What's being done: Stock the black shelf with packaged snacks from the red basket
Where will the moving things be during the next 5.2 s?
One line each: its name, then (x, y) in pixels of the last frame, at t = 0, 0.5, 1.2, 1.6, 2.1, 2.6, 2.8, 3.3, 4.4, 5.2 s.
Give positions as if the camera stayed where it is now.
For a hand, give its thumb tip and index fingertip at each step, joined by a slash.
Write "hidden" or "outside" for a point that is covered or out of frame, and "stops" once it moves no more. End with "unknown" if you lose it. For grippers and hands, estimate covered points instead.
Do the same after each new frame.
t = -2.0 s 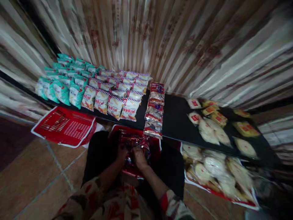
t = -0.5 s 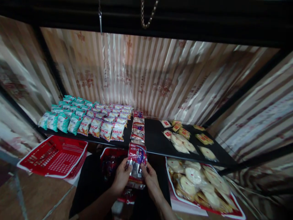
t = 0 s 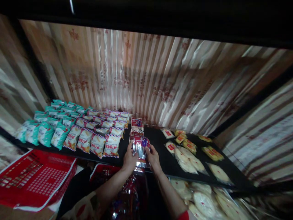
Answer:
red and silver foil snack packet: (141, 152) (138, 132) (137, 134) (137, 132) (138, 131) stops
red and silver foil snack packet: hidden hidden hidden hidden hidden hidden hidden hidden (116, 205) (116, 197)
left hand: (138, 154)/(133, 143) (134, 137)/(137, 133) (135, 139)/(135, 134) (135, 134)/(133, 129) (136, 126)/(134, 125) (136, 127)/(135, 124) (139, 130)/(138, 126) (140, 160)/(145, 156) (116, 201)/(115, 196) (108, 187)/(108, 183)
right hand: (145, 146)/(145, 145) (143, 131)/(144, 128) (142, 134)/(142, 131) (141, 133)/(142, 131) (141, 133)/(142, 130) (141, 134)/(142, 130) (143, 134)/(144, 131) (141, 158)/(140, 152) (120, 185)/(115, 181) (126, 214)/(121, 216)

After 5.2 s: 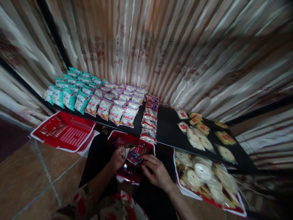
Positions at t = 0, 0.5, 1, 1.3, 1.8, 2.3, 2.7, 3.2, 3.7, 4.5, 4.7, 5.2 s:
red and silver foil snack packet: (133, 155) (141, 143) (153, 145) (155, 145) (155, 125) (152, 118) (151, 118) (151, 117) stops
left hand: (124, 148)/(125, 146) (130, 144)/(130, 140) (135, 146)/(138, 142) (145, 145)/(144, 142) (151, 126)/(150, 128) (146, 121)/(146, 121) (146, 121)/(145, 121) (148, 124)/(149, 119) (148, 124)/(149, 121) (148, 129)/(151, 127) (141, 148)/(146, 147) (124, 166)/(126, 166)
right hand: (143, 166)/(139, 166) (146, 157)/(145, 152) (158, 148)/(155, 148) (163, 145)/(161, 143) (161, 126)/(163, 121) (157, 119)/(159, 115) (157, 120)/(159, 115) (154, 118)/(154, 113) (151, 117)/(151, 114) (155, 123)/(154, 118) (147, 143)/(144, 139) (131, 165)/(128, 164)

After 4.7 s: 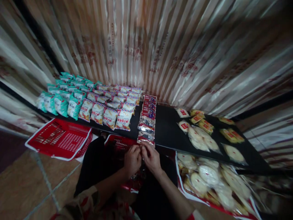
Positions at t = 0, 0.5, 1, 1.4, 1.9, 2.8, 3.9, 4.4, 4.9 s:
red and silver foil snack packet: hidden hidden hidden (125, 162) (127, 163) (144, 161) (148, 128) stops
left hand: (138, 152)/(143, 151) (122, 172)/(125, 171) (124, 170)/(125, 169) (122, 162)/(123, 163) (120, 162)/(120, 160) (140, 161)/(140, 154) (142, 128)/(140, 122) stops
right hand: (143, 147)/(139, 143) (130, 171)/(127, 168) (130, 168)/(126, 162) (130, 158)/(127, 157) (133, 167)/(133, 164) (150, 160)/(149, 155) (153, 127)/(154, 126) (152, 127)/(154, 120) (148, 126)/(149, 121)

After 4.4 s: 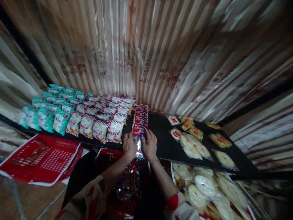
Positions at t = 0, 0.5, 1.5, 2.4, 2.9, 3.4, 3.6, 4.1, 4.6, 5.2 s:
red and silver foil snack packet: hidden hidden hidden hidden (121, 186) (131, 191) (130, 190) (133, 171) (125, 178) (138, 174)
left hand: (135, 140)/(132, 133) (134, 141)/(133, 134) (117, 192)/(120, 186) (114, 192)/(118, 191) (115, 180)/(119, 177) (117, 170)/(118, 170) (116, 167)/(117, 163) (111, 157)/(113, 155) (124, 180)/(123, 175) (134, 175)/(134, 167)
right hand: (144, 137)/(146, 130) (141, 137)/(141, 131) (123, 195)/(121, 179) (125, 192)/(120, 188) (127, 189)/(126, 194) (137, 179)/(132, 170) (140, 185)/(136, 175) (147, 179)/(145, 170) (135, 187)/(133, 181) (144, 176)/(142, 170)

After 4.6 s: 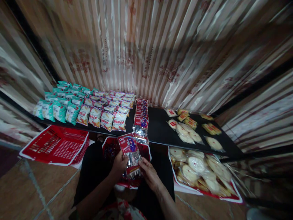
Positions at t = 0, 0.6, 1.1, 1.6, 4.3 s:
red and silver foil snack packet: (131, 156) (142, 151) (151, 127) (147, 105) (144, 104)
left hand: (130, 157)/(129, 154) (138, 153)/(138, 148) (144, 137)/(143, 129) (143, 116)/(146, 112) unknown
right hand: (139, 161)/(137, 159) (146, 152)/(144, 150) (155, 128)/(155, 129) (149, 105)/(149, 107) (153, 108)/(152, 108)

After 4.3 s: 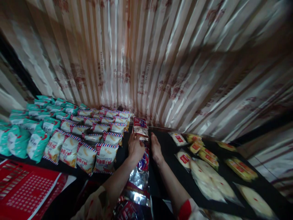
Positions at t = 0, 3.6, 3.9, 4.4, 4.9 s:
red and silver foil snack packet: (141, 130) (140, 124) stops
red and silver foil snack packet: hidden outside outside (146, 199) (145, 148)
right hand: (153, 135)/(151, 133) outside outside (157, 194)/(157, 185) (151, 142)/(150, 141)

